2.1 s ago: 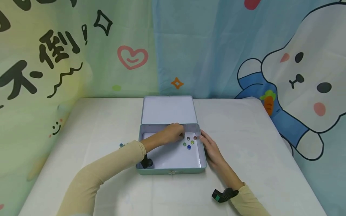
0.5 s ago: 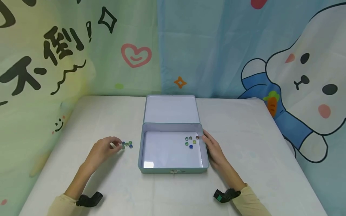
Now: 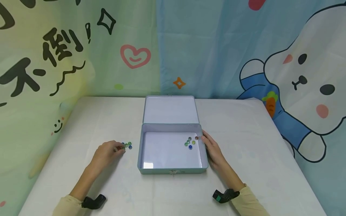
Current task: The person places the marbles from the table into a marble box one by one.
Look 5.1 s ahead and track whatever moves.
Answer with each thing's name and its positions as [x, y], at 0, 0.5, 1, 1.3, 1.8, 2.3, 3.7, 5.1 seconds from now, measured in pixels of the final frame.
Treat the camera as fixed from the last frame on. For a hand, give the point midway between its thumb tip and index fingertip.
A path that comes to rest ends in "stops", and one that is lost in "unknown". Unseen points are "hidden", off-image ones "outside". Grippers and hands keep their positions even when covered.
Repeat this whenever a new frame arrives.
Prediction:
green glass marble: [123, 148] [123, 148] [123, 146] [131, 136] [171, 126] [186, 133] [188, 141] [188, 141]
left hand: [130, 149] [130, 150] [130, 146] [137, 136] [176, 128] [190, 134] [184, 128] [128, 144]

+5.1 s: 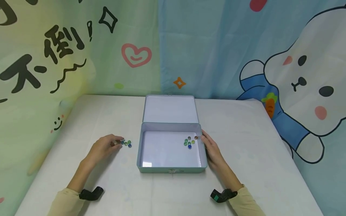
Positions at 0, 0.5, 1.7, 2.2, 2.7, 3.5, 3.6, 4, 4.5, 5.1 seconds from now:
blue glass marble: [122, 143] [122, 143] [159, 123] [185, 128] [183, 137] [183, 142] stops
left hand: [127, 142] [128, 144] [164, 126] [188, 129] [187, 137] [188, 133] [186, 129] [153, 119] [126, 138] [131, 143]

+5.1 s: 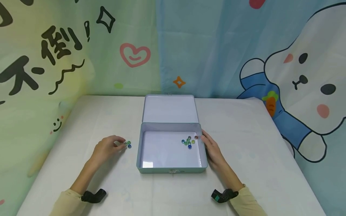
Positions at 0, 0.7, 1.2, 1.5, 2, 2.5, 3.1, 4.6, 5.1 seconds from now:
light green glass marble: [125, 143] [126, 144] [126, 139] [137, 132] [177, 124] [184, 132] [181, 137] stops
left hand: [131, 143] [132, 145] [132, 140] [142, 133] [182, 126] [190, 135] [187, 137] [131, 140] [134, 142]

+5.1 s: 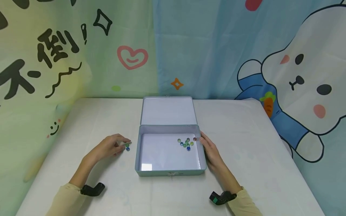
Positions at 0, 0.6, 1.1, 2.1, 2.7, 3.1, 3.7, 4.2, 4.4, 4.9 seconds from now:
green glass marble: [127, 145] [127, 142] [127, 133] [183, 134] [183, 138] stops
left hand: [132, 144] [132, 143] [133, 135] [189, 135] [189, 137] [189, 138] [188, 132] [139, 134] [132, 146] [134, 148]

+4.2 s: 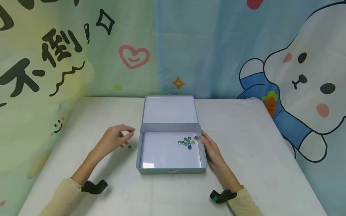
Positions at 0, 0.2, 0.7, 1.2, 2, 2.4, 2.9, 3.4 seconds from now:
blue glass marble: [129, 146] [129, 146] [130, 146] [130, 146] [136, 120] [179, 124] [180, 134] [180, 137]
left hand: [140, 133] [134, 144] [136, 146] [136, 147] [143, 123] [183, 126] [185, 136] [185, 138]

